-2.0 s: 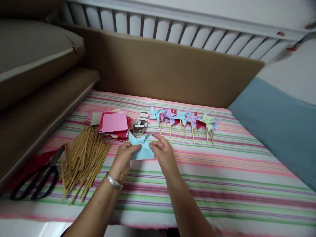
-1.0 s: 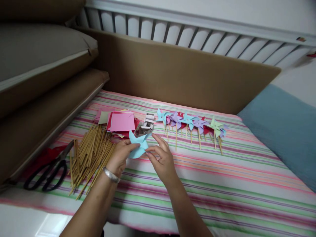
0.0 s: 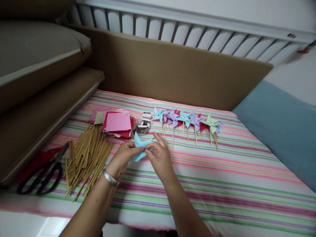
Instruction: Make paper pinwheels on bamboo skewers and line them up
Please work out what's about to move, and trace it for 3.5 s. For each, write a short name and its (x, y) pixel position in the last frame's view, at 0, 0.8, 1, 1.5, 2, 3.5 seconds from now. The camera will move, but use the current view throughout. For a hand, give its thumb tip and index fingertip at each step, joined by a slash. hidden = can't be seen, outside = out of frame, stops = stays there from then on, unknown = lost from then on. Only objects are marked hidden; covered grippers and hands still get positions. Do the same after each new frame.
light blue paper pinwheel: (142, 147) (128, 136) (133, 139) (140, 140) (146, 144) (146, 147)
left hand: (146, 148)/(146, 147) (130, 136)/(127, 136) (134, 138)/(133, 137) (141, 140)/(139, 138) (148, 144)/(148, 141) (152, 148)/(151, 145)
right hand: (147, 149)/(145, 149) (162, 161)/(155, 159) (159, 161)/(156, 163) (156, 146)/(154, 147) (151, 147)/(148, 147) (151, 149)/(151, 149)

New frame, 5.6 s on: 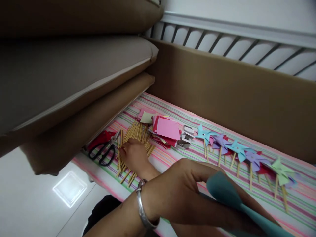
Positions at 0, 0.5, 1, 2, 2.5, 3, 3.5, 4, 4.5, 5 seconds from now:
light blue paper pinwheel: (242, 207) (219, 182) (213, 164) (267, 197) (258, 191) (256, 190) (258, 191) (257, 189) (250, 184) (239, 180)
bamboo skewer: hidden hidden (178, 163) (237, 176) (230, 173) (228, 173) (229, 174) (228, 172) (225, 170) (218, 167)
left hand: (261, 229)/(288, 228) (232, 197)/(236, 190) (198, 159)/(198, 155) (231, 181)/(235, 181) (226, 177)/(228, 177) (225, 177)/(226, 177) (226, 177)/(227, 178) (222, 174)/(226, 177) (216, 171)/(218, 173) (211, 169)/(210, 168)

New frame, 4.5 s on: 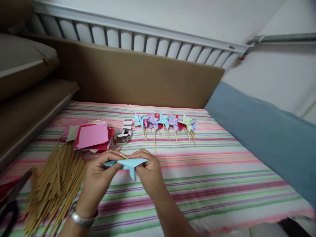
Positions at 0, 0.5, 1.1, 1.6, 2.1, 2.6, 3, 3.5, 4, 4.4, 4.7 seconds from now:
light blue paper pinwheel: (129, 164) (130, 161) (129, 161) (127, 160) (106, 149) (132, 128) (183, 125) (177, 122) (174, 124) stops
bamboo skewer: (126, 157) (125, 156) (125, 155) (123, 155) (123, 157) (140, 143) (186, 139) (179, 134) (176, 137) stops
left hand: (124, 161)/(125, 163) (123, 160)/(121, 160) (125, 160)/(123, 160) (123, 159)/(120, 159) (107, 146)/(101, 144) (104, 147)/(93, 135) (99, 149)/(91, 138) (100, 148)/(96, 139) (63, 147)/(56, 140) outside outside
right hand: (134, 161)/(126, 159) (132, 160)/(126, 159) (132, 161)/(129, 161) (131, 161)/(125, 158) (131, 161)/(129, 161) (145, 151)/(144, 150) (183, 143)/(183, 144) (179, 138)/(180, 138) (176, 140)/(175, 140) (98, 145)/(95, 141) (87, 150)/(86, 139)

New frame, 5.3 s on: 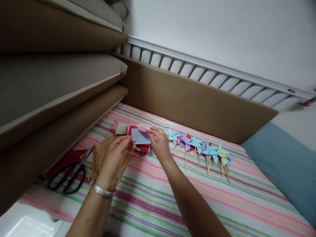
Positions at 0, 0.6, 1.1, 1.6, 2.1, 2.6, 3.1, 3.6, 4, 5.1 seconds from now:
pink paper square: (143, 130) (159, 155) (161, 155) (158, 153) (160, 155) (163, 158) (168, 161) (168, 167) (172, 167) (163, 159)
pale blue paper square: (140, 137) (134, 120) stops
left hand: (130, 137)/(131, 137) (156, 153)/(158, 149) (158, 152)/(159, 146) (155, 151)/(157, 146) (160, 154)/(161, 150) (166, 158)/(164, 156) (174, 162)/(171, 160) (172, 169)/(170, 162) (176, 168)/(174, 165) (166, 162)/(163, 159)
right hand: (149, 134)/(145, 133) (173, 172)/(165, 169) (177, 170)/(171, 166) (168, 172)/(163, 168) (167, 171)/(161, 166) (167, 169)/(165, 169) (172, 165)/(171, 168) (174, 168)/(175, 155) (175, 168)/(175, 158) (169, 169)/(168, 170)

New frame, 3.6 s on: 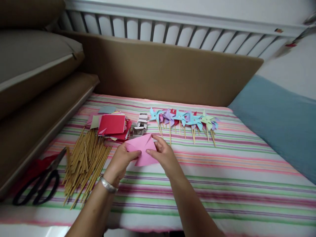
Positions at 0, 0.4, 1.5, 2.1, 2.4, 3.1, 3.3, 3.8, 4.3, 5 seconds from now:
pink paper square: (142, 149) (146, 149) (135, 143) (140, 146) (139, 147) (142, 149) (146, 154) (150, 155) (149, 147) (126, 141)
left hand: (144, 151)/(144, 144) (147, 150)/(147, 146) (136, 146)/(135, 144) (142, 149)/(142, 147) (142, 150)/(141, 149) (141, 153)/(139, 155) (143, 159)/(142, 161) (148, 158)/(146, 153) (151, 148)/(151, 145) (127, 140)/(125, 138)
right hand: (147, 150)/(149, 136) (147, 149)/(149, 138) (141, 152)/(140, 153) (145, 149)/(144, 151) (143, 149)/(142, 152) (147, 150)/(149, 137) (149, 155)/(149, 135) (152, 156)/(148, 139) (151, 144)/(156, 133) (144, 153)/(136, 147)

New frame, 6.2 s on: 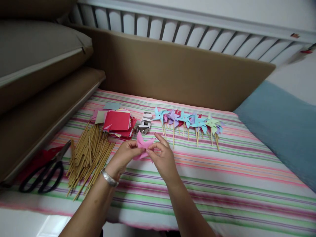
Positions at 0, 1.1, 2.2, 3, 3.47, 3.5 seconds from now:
pink paper square: (144, 146) (154, 146) (133, 139) (144, 145) stops
left hand: (147, 150)/(147, 149) (154, 147)/(153, 142) (135, 138)/(134, 136) (148, 147)/(147, 147) stops
right hand: (148, 149)/(148, 151) (156, 144)/(159, 137) (147, 152)/(140, 151) (149, 147)/(148, 149) stops

